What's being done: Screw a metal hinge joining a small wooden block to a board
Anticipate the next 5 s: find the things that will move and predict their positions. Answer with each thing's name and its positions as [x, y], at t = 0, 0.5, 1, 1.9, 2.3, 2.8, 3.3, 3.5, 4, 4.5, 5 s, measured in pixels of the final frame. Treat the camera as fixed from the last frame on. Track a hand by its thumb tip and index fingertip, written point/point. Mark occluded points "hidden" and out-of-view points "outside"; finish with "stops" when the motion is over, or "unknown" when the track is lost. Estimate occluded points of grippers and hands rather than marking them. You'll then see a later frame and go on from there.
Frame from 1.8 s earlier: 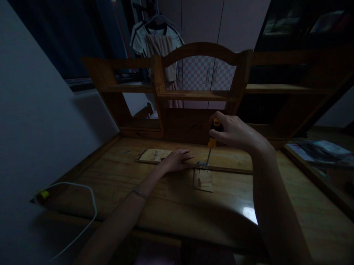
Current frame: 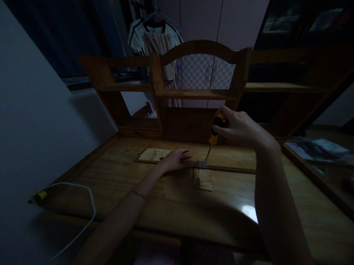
yellow and black screwdriver: [214, 138] [207, 136] [207, 138] [204, 140] stops
right hand: [215, 127]/[216, 119] [209, 127]/[213, 122] [208, 128]/[211, 123] [204, 127]/[200, 118] [201, 127]/[203, 123] [205, 124]/[209, 122] [204, 126]/[204, 120] [203, 127]/[200, 119] [203, 127]/[199, 115] [200, 127]/[200, 119] [200, 128]/[202, 118]

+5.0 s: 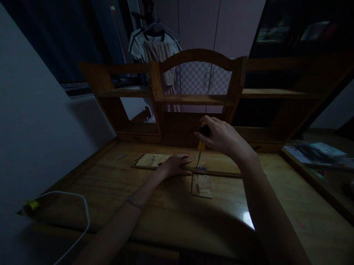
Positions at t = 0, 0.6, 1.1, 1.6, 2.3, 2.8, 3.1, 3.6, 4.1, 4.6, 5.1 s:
right hand: [199, 133]/[200, 124] [199, 132]/[201, 126] [200, 131]/[198, 122] [200, 131]/[201, 124] [198, 132]/[198, 118] [200, 131]/[196, 117] [197, 132]/[198, 125] [199, 131]/[203, 126] [199, 130]/[197, 120] stops

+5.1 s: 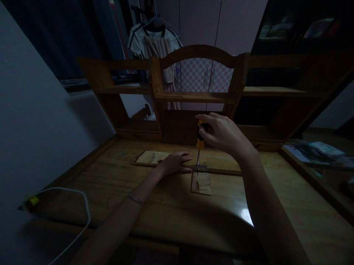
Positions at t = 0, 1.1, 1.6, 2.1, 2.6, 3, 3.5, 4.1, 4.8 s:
right hand: [201, 128]/[196, 117] [201, 128]/[197, 121] [200, 127]/[198, 120] [201, 127]/[201, 122] [201, 128]/[197, 114] [200, 127]/[199, 120] [202, 126]/[200, 117] [202, 130]/[199, 122] [201, 129]/[199, 121]

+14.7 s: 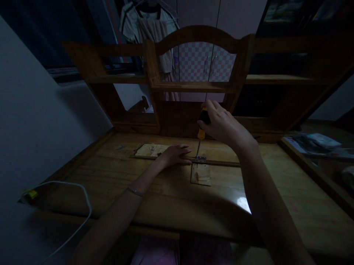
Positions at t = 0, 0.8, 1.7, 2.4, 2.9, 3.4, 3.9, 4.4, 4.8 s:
right hand: [203, 122]/[201, 111] [203, 117]/[200, 110] [202, 119]/[197, 107] [200, 120]/[198, 105] [200, 119]/[197, 106] [202, 119]/[198, 102] [202, 120]/[197, 107] [201, 120]/[196, 109] [204, 122]/[196, 114]

